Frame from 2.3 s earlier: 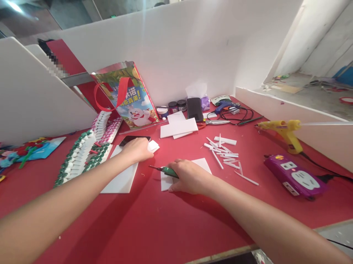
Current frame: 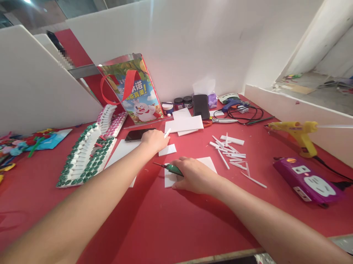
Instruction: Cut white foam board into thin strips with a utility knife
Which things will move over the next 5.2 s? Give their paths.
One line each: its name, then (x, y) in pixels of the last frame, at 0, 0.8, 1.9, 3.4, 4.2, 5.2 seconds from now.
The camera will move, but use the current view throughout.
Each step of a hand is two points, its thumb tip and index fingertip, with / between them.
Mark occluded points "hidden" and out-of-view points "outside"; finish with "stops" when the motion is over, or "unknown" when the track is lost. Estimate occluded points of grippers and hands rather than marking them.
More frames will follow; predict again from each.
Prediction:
green utility knife: (174, 169) (174, 168) (175, 168) (182, 154) stops
small white foam template piece: (167, 150) (167, 150) (146, 146) (175, 163) stops
stack of small white foam pieces: (167, 133) (134, 140) hidden (129, 147) stops
small bluish-white foam piece: hidden (132, 146) hidden (124, 158) stops
left hand: (170, 138)/(161, 138) (128, 150)/(128, 146) (143, 152)/(148, 145) (176, 170)/(174, 157) (170, 157)/(174, 156) (169, 155)/(172, 157)
right hand: (173, 187)/(173, 172) (173, 187)/(174, 173) (175, 186)/(171, 169) (179, 171)/(180, 159) (179, 170)/(184, 161) (179, 169)/(186, 160)

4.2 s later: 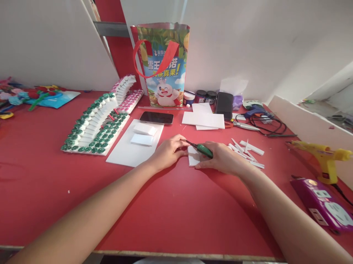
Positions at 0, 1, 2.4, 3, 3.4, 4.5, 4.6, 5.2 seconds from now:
left hand: (190, 151)/(193, 150) (186, 148)/(189, 151) (189, 150)/(189, 145) (179, 148)/(180, 149) (189, 146)/(188, 150) (180, 146)/(181, 150) (174, 152)/(177, 155) (194, 168)/(199, 161)

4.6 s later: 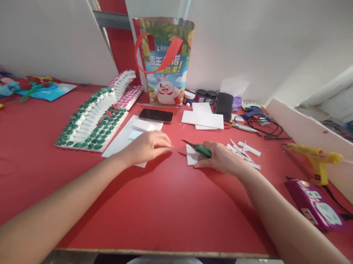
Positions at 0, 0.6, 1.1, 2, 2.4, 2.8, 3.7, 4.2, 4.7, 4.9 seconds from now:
green utility knife: (202, 150) (202, 151) (221, 155) (224, 150) (215, 149) (204, 149) (203, 153) (205, 157) (212, 173) (212, 176)
white foam board sheet: (206, 155) (207, 157) (208, 156) (203, 149) (201, 147) (205, 147) stops
small white foam template piece: (191, 155) (192, 155) (192, 156) (188, 149) stops
left hand: (173, 150)/(175, 153) (192, 167)/(197, 160) (190, 165)/(193, 158) (188, 158)/(191, 151) stops
right hand: (195, 165)/(206, 157) (194, 166)/(202, 158) (219, 160)/(218, 158) (217, 155)/(223, 154) (214, 153)/(209, 136) (203, 151)/(198, 148) (201, 155)/(196, 151) (204, 160)/(198, 158) (214, 179)/(202, 165) (216, 183)/(203, 163)

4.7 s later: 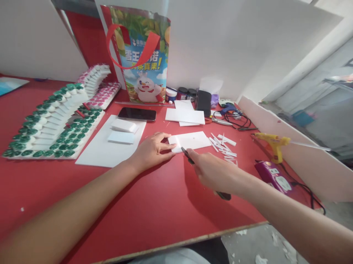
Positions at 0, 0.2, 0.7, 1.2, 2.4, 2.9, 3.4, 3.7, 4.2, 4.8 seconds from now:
green utility knife: (197, 165) (198, 168) (205, 168) (212, 156) (200, 143) (202, 143) (202, 142) (192, 136) (191, 139) (190, 139)
small white foam template piece: (174, 144) (175, 145) (174, 145) (175, 144) (152, 119) (177, 141) (177, 144) stops
left hand: (174, 152)/(176, 147) (173, 152)/(176, 147) (174, 154)/(177, 146) (171, 154)/(175, 136) (154, 123)/(146, 109) (183, 152)/(180, 128) (182, 153)/(178, 132) (183, 152)/(181, 143) (181, 153)/(180, 142) (179, 153)/(181, 144)
right hand: (199, 170)/(188, 159) (202, 173)/(189, 157) (204, 170)/(194, 161) (209, 160)/(206, 159) (197, 152)/(200, 151) (198, 150)/(202, 148) (195, 150)/(201, 149) (187, 146)/(193, 144) (184, 148)/(189, 144) (183, 148)/(189, 144)

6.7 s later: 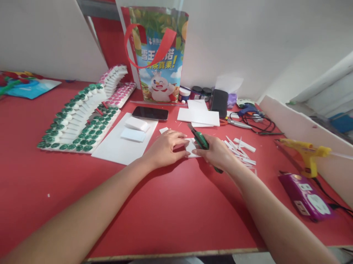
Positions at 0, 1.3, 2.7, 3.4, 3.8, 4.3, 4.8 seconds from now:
green utility knife: (201, 141) (205, 144) (211, 164) (228, 137) (212, 144) (217, 143) (215, 135)
small white foam template piece: (190, 148) (190, 144) (191, 145) (192, 138) (190, 140) (186, 134) (174, 123)
short white foam strip: hidden hidden hidden (195, 138) (198, 137) (202, 133) (178, 135)
left hand: (189, 153)/(191, 147) (193, 152)/(191, 148) (193, 152)/(191, 149) (193, 150)/(194, 125) (189, 149)/(193, 125) (186, 143)/(184, 120) (177, 132)/(164, 107)
right hand: (195, 151)/(197, 146) (208, 151)/(203, 150) (224, 179)/(212, 171) (217, 133)/(222, 140) (199, 144)/(207, 144) (208, 139)/(212, 141) (206, 144)/(209, 142)

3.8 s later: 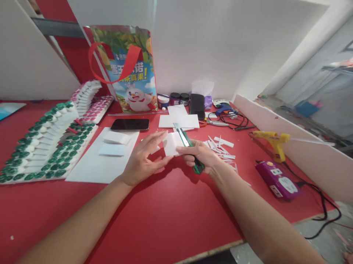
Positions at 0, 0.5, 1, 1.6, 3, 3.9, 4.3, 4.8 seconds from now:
green utility knife: (189, 147) (196, 144) (193, 137) (201, 145) (188, 147) (189, 147) (188, 147) (186, 148)
white foam board sheet: (182, 148) (182, 148) (182, 148) (194, 151) (185, 153) (183, 153) stops
small white foam template piece: (169, 145) (165, 141) (152, 132) (158, 136) (176, 155) stops
short white foam strip: (176, 142) (181, 137) (158, 142) stops
left hand: (169, 155)/(169, 131) (166, 150)/(160, 128) (155, 140)/(139, 118) (161, 144)/(149, 122) (183, 166)/(172, 144) (181, 164)/(173, 156) (182, 164)/(173, 156) (168, 154)/(174, 153)
right hand: (176, 149)/(186, 147) (188, 142)/(191, 143) (186, 146)/(189, 145) (201, 159)/(202, 151) (186, 162)/(187, 152) (185, 162)/(184, 150) (182, 161)/(183, 150) (182, 161)/(177, 146)

